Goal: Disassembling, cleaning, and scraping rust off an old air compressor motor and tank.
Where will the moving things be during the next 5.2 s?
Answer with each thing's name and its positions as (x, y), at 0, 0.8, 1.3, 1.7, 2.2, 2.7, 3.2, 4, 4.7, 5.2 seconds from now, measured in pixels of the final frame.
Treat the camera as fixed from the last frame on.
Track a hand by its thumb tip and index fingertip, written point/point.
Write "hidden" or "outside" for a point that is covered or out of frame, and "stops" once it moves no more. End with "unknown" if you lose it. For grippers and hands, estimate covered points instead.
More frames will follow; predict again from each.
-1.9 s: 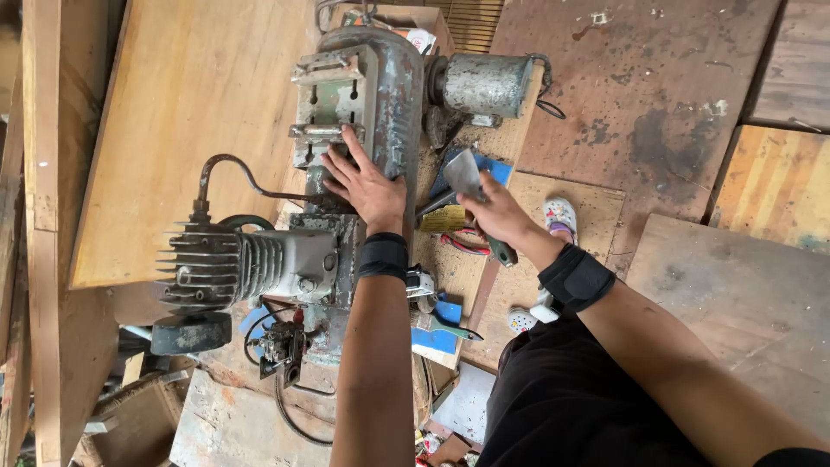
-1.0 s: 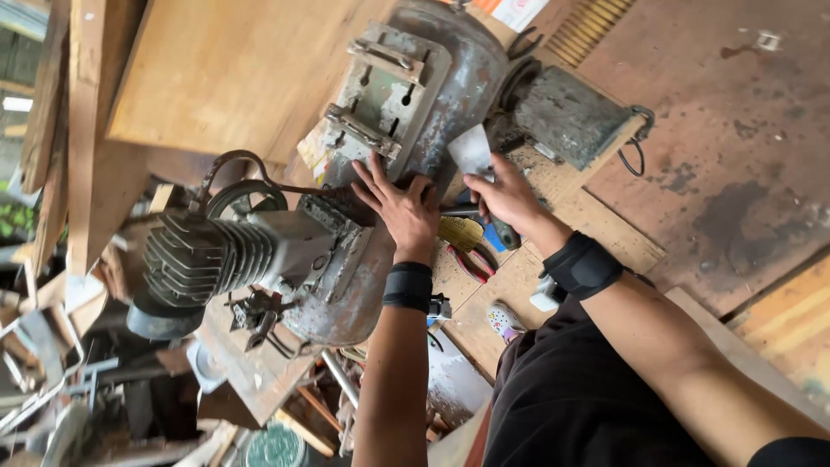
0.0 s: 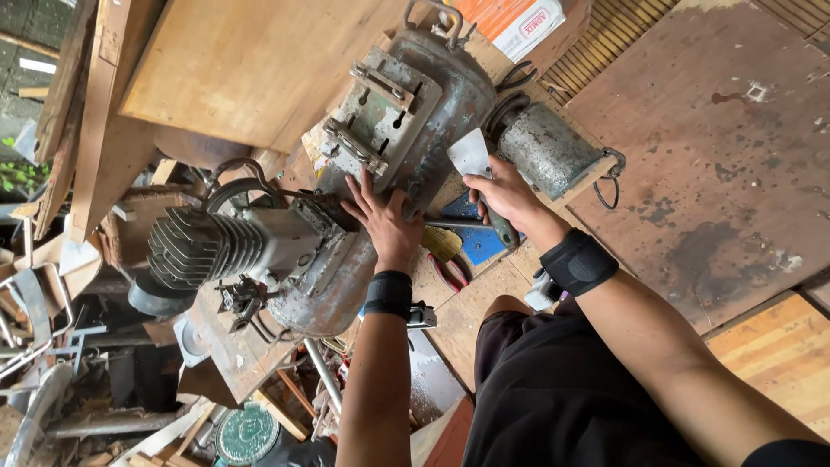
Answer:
metal scraper with green handle: (485, 188) (468, 204) (485, 170) (527, 109) (533, 88) (529, 82) (513, 96) (503, 91) (514, 88) (518, 90)
left hand: (411, 216)/(407, 203) (413, 205)/(406, 185) (407, 215)/(396, 181) (416, 206)/(384, 173) (412, 199)/(385, 176) (413, 195)/(384, 178) (413, 194)/(384, 179) (412, 196)/(381, 179) (411, 195)/(380, 177) (413, 196)/(384, 183)
right hand: (466, 180)/(467, 178) (454, 185)/(454, 187) (467, 154)/(471, 146) (501, 94)/(517, 103) (495, 88)/(516, 89) (487, 87)/(510, 82) (474, 97)/(494, 99) (463, 98)/(476, 96) (473, 100)/(497, 92) (475, 104)/(499, 97)

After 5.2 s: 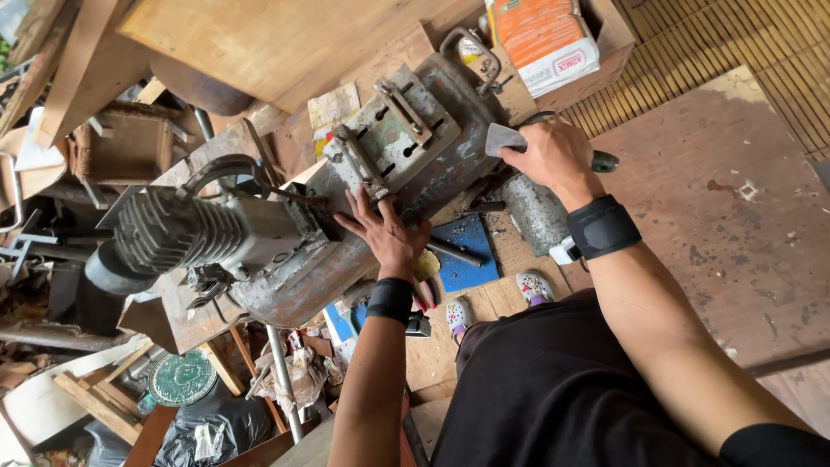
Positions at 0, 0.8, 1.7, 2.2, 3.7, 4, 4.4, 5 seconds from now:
metal scraper with green handle: (547, 152) (549, 142) (535, 159) (535, 160) (537, 156) (540, 146) (537, 156) (521, 162)
left hand: (419, 223)/(393, 205) (418, 220)/(392, 198) (420, 218)/(386, 195) (423, 217)/(387, 195) (422, 211)/(389, 188) (422, 209)/(390, 186) (418, 213)/(390, 193) (416, 216)/(385, 195)
right hand: (502, 153)/(527, 152) (503, 142)/(529, 135) (495, 163)/(514, 158) (491, 170)/(514, 164) (494, 160)/(514, 154) (496, 139)/(517, 151) (489, 151)/(506, 152) (475, 167)/(501, 166)

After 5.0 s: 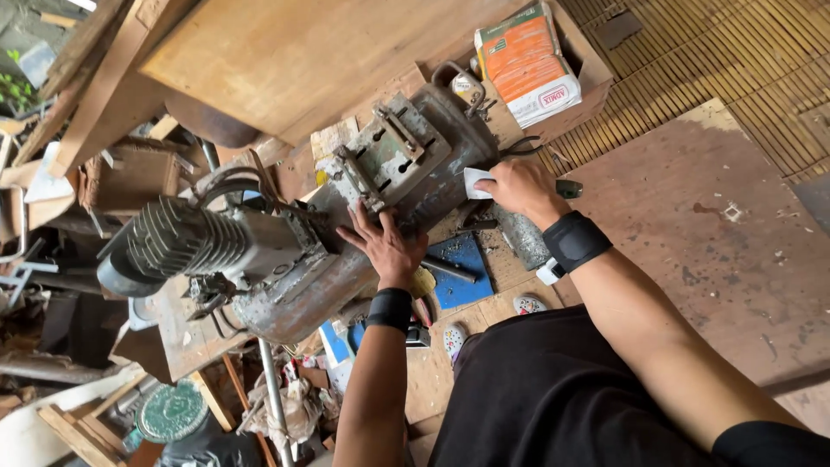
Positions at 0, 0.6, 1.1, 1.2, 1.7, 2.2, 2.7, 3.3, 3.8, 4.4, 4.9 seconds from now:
metal scraper with green handle: (520, 185) (520, 194) (525, 197) (524, 194) (496, 181) (492, 182) (501, 181) (489, 193) stops
left hand: (422, 234)/(394, 213) (424, 231)/(403, 207) (426, 227)/(410, 203) (427, 228)/(407, 203) (417, 213)/(366, 200) (417, 209)/(374, 190) (413, 220)/(370, 184) (451, 209)/(373, 180) (458, 199)/(371, 188) stops
right hand: (478, 189)/(502, 190) (479, 188)/(502, 192) (492, 181)/(514, 188) (492, 182)/(516, 187) (473, 183)/(484, 186) (467, 181)/(465, 191) (474, 177)/(481, 190) (463, 194)/(474, 203) (459, 186)/(474, 200) (465, 182)/(482, 195) (455, 186)/(475, 198)

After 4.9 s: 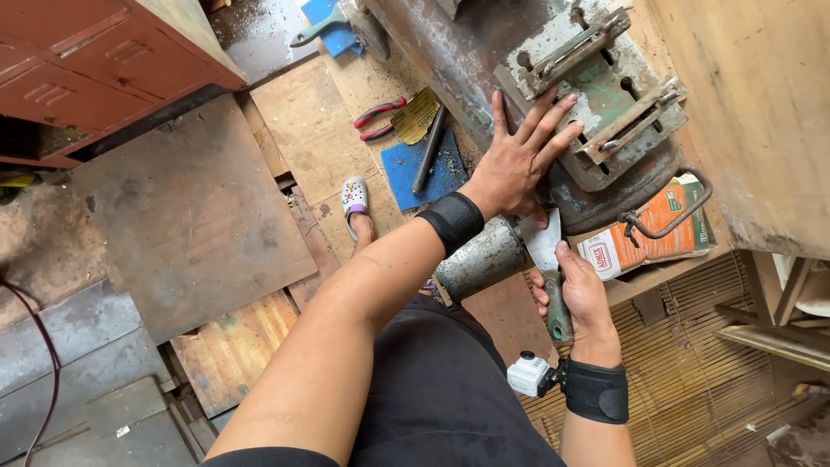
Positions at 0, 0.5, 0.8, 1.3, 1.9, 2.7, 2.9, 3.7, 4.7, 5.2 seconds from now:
metal scraper with green handle: (551, 274) (545, 268) (545, 266) (547, 259) (547, 253) (544, 254) (542, 253) (541, 257) (535, 255) (531, 252)
left hand: (540, 231)/(581, 119) (535, 235)/(585, 124) (532, 229)/(576, 117) (535, 222)/(573, 110) (535, 212)/(578, 111) (533, 213)/(575, 113) (535, 211)/(578, 114) (533, 217)/(568, 114) (526, 216)/(573, 111) (526, 208)/(567, 109)
right hand: (562, 240)/(542, 260) (556, 233)/(536, 255) (556, 233)/(535, 255) (559, 223)/(541, 245) (559, 217)/(544, 237) (553, 215)/(536, 236) (551, 214)/(533, 239) (551, 219)/(535, 247) (545, 220)/(526, 250) (544, 210)/(522, 230)

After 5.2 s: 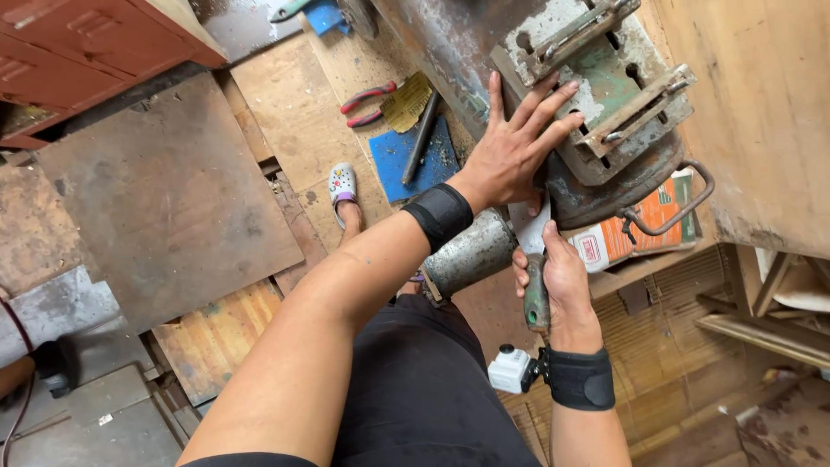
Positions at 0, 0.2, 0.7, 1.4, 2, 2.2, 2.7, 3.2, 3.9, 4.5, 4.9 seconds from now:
metal scraper with green handle: (534, 259) (534, 258) (535, 250) (531, 263) (530, 264) (533, 275) (550, 288) (509, 252) (449, 225) (434, 150) (343, 1)
left hand: (531, 212)/(583, 113) (529, 212)/(584, 117) (527, 202)/(591, 108) (530, 210)/(585, 114) (520, 215)/(587, 124) (521, 204)/(568, 113) (508, 181)/(553, 103) (413, 169)/(406, 106) (262, 128)/(242, 88) (255, 36)/outside outside
right hand: (551, 217)/(526, 235) (552, 216)/(527, 237) (546, 205)/(525, 221) (550, 222)/(525, 241) (538, 226)/(517, 253) (545, 241)/(525, 271) (569, 254)/(542, 277) (515, 219)/(498, 245) (446, 193)/(441, 205) (433, 109)/(427, 124) outside

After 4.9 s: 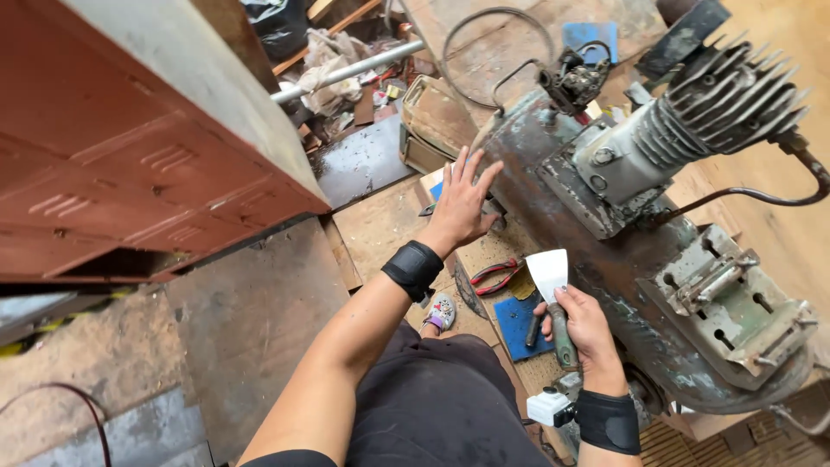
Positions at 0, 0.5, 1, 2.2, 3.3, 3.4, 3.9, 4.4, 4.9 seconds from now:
metal scraper with green handle: (555, 306) (534, 257) (515, 206) (539, 266) (523, 229) (523, 228) (510, 281) (510, 335) (528, 323)
left hand: (496, 219)/(500, 163) (496, 138)/(512, 77) (500, 141)/(511, 93) (501, 142)/(517, 93) (509, 146)/(530, 103) (510, 141)/(527, 97) (495, 140)/(516, 95) (477, 126)/(494, 86) (468, 125)/(483, 85)
right hand: (559, 290)/(544, 290) (539, 238)/(527, 242) (522, 189)/(507, 203) (558, 261)/(552, 261) (540, 218)/(538, 221) (534, 217)/(539, 217) (507, 270)/(506, 275) (495, 315)/(507, 312) (516, 296)/(532, 301)

